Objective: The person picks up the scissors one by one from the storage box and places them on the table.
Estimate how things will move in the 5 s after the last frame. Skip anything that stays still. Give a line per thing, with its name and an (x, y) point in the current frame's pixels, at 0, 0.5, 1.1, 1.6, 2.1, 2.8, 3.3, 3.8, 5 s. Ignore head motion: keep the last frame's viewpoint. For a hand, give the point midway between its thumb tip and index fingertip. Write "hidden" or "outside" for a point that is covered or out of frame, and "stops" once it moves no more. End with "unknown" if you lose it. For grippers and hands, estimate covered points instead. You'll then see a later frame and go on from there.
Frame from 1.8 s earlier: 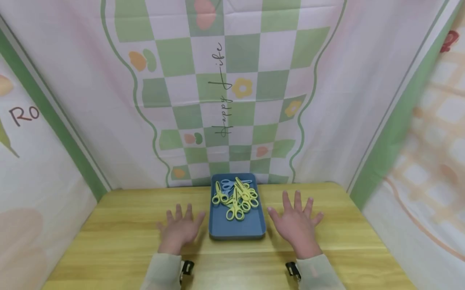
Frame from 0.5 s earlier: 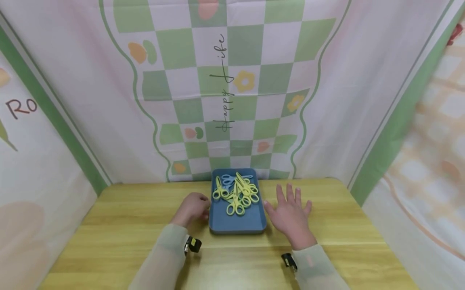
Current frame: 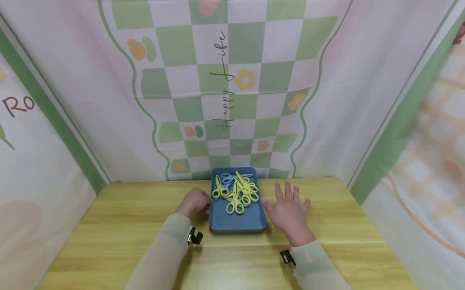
right hand: (280, 190) (279, 189) (274, 179) (264, 179) (260, 186) (258, 189) unknown

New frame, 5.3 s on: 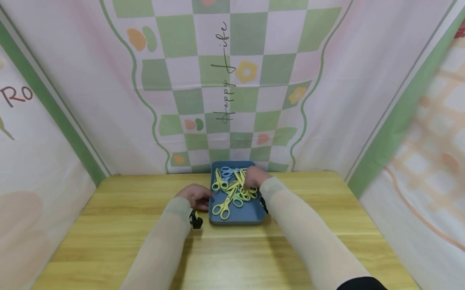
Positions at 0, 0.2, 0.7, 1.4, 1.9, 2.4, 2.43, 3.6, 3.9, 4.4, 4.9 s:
yellow scissors: (246, 187) (246, 186) (246, 186) (247, 183) (252, 184) (259, 186) (259, 186) (277, 203) (280, 212) (288, 227) (299, 241)
right hand: (256, 187) (257, 186) (259, 187) (258, 185) (262, 185) (269, 187) (269, 187) (288, 204) (292, 214) (299, 229) (310, 243)

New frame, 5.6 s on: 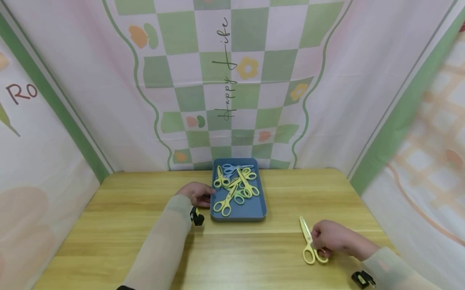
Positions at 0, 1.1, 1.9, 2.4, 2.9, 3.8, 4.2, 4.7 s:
yellow scissors: (310, 244) (320, 237) (323, 238) (321, 237) (319, 236) (320, 237) stops
right hand: (323, 246) (334, 239) (338, 239) (339, 240) (334, 235) stops

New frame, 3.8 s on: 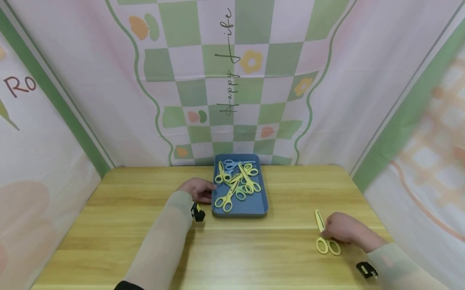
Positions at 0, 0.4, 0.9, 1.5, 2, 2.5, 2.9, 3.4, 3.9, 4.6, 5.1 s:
right hand: (336, 235) (338, 236) (339, 235) (336, 221) (317, 194) (297, 183) (281, 176) (265, 169) (257, 169) (257, 177) (258, 183)

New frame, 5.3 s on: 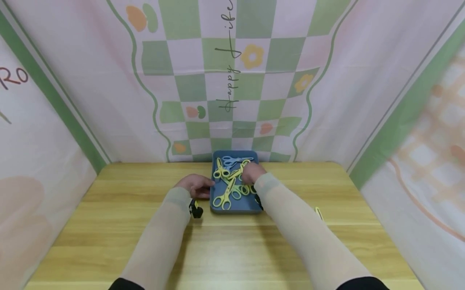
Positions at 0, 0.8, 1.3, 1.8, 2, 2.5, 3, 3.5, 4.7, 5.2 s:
yellow scissors: (246, 184) (245, 181) (246, 180) (246, 178) (247, 178) (249, 174) (252, 172) (263, 168) (292, 184) (291, 198)
right hand: (256, 180) (254, 181) (256, 180) (256, 176) (257, 175) (259, 174) (261, 173) (271, 168) (301, 184) (300, 197)

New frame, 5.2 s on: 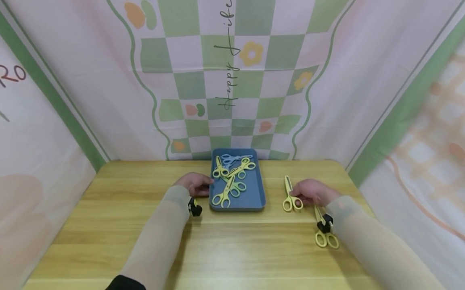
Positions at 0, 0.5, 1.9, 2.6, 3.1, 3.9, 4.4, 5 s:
yellow scissors: (291, 197) (290, 205) (292, 223) (293, 224) (293, 224) (297, 225) (298, 227) (299, 228)
right hand: (299, 195) (299, 203) (303, 223) (306, 222) (302, 220) (306, 221) stops

